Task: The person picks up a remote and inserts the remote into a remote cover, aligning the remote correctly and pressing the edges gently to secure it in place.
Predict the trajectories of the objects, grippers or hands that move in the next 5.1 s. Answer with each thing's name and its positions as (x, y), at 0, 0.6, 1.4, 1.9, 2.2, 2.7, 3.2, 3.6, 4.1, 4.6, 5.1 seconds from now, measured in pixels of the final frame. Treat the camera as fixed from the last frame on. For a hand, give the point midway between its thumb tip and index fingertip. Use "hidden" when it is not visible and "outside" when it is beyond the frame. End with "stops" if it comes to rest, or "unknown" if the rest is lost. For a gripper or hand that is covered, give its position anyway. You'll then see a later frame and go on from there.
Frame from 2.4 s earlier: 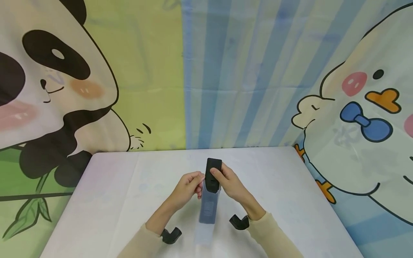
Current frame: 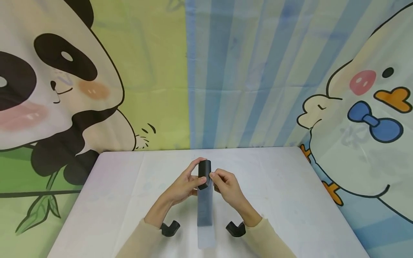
black remote control: (205, 193) (203, 194) (210, 193) (213, 196) (212, 198) (212, 194) (204, 195) (203, 196) (202, 199) (207, 195) (204, 195)
translucent remote cover: (206, 214) (206, 215) (213, 213) (218, 215) (216, 214) (214, 212) (205, 213) (204, 214) (201, 217) (208, 211) (204, 210)
left hand: (204, 169) (198, 172) (201, 189) (202, 189) (199, 182) (202, 180) (201, 171) (200, 173) (204, 174) (205, 170) (204, 170)
right hand: (210, 181) (206, 187) (207, 172) (206, 172) (204, 173) (207, 168) (209, 170) (209, 191) (210, 186) (211, 175) (206, 173)

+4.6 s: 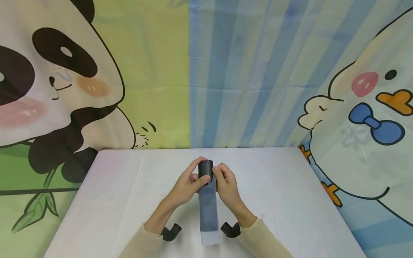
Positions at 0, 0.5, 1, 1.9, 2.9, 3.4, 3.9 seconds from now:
black remote control: (207, 195) (204, 195) (208, 198) (212, 197) (209, 197) (211, 190) (209, 180)
translucent remote cover: (208, 211) (205, 210) (208, 213) (213, 214) (208, 211) (208, 201) (205, 182)
left hand: (206, 170) (204, 169) (205, 174) (202, 193) (200, 187) (201, 198) (201, 189)

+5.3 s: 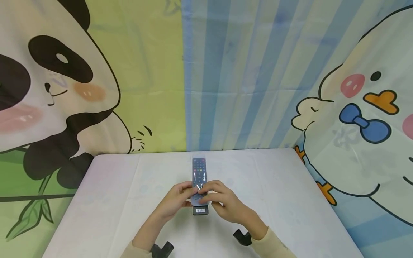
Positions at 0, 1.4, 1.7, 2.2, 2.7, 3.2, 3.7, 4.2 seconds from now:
black remote control: (200, 186) (207, 192) (205, 191) (209, 184) (210, 194) (213, 197) stops
translucent remote cover: (199, 181) (207, 187) (206, 187) (209, 180) (209, 189) (213, 192) stops
left hand: (197, 190) (207, 192) (206, 192) (209, 187) (200, 187) (201, 191) (201, 198) (204, 199)
right hand: (205, 200) (214, 188) (213, 192) (211, 183) (207, 184) stops

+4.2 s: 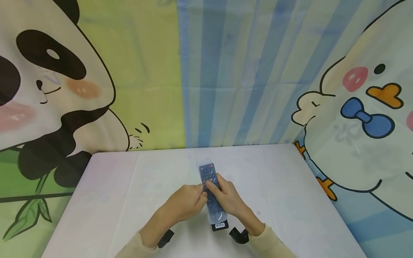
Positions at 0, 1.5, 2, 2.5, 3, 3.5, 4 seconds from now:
black remote control: (214, 196) (195, 198) (193, 195) (196, 193) (208, 184) (211, 190) (213, 190)
translucent remote cover: (212, 191) (195, 191) (194, 189) (196, 188) (208, 179) (211, 185) (211, 185)
left hand: (202, 198) (194, 179) (192, 174) (195, 177) (198, 189) (199, 191) (203, 202)
right hand: (205, 184) (203, 194) (201, 198) (195, 192) (207, 177) stops

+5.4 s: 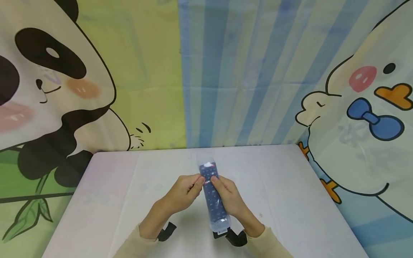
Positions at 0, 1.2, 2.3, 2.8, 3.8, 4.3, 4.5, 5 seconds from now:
black remote control: (215, 199) (211, 209) (195, 209) (201, 204) (191, 192) (188, 187) (191, 188) (204, 182)
translucent remote cover: (214, 195) (209, 205) (195, 206) (201, 202) (190, 188) (188, 184) (191, 185) (204, 180)
left hand: (200, 188) (194, 195) (192, 183) (198, 182) (191, 164) (191, 159) (193, 162) (197, 176)
right hand: (209, 185) (203, 196) (204, 205) (200, 195) (199, 199) (199, 202) (198, 199) (201, 181)

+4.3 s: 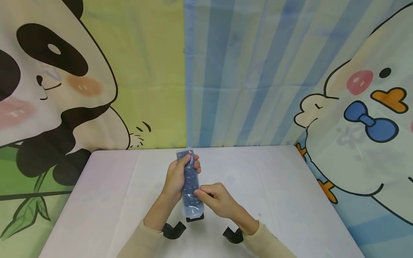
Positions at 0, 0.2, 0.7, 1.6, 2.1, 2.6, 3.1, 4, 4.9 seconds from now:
black remote control: (190, 186) (193, 187) (206, 182) (212, 181) (205, 189) (209, 195) (207, 201) (195, 207) (194, 203)
translucent remote cover: (190, 183) (192, 184) (206, 179) (211, 178) (205, 187) (208, 193) (206, 199) (195, 205) (194, 200)
left hand: (192, 158) (195, 162) (198, 175) (203, 196) (191, 169) (192, 183) (189, 189) (186, 188) (189, 178)
right hand: (201, 201) (200, 198) (203, 180) (207, 176) (202, 186) (204, 190) (203, 197) stops

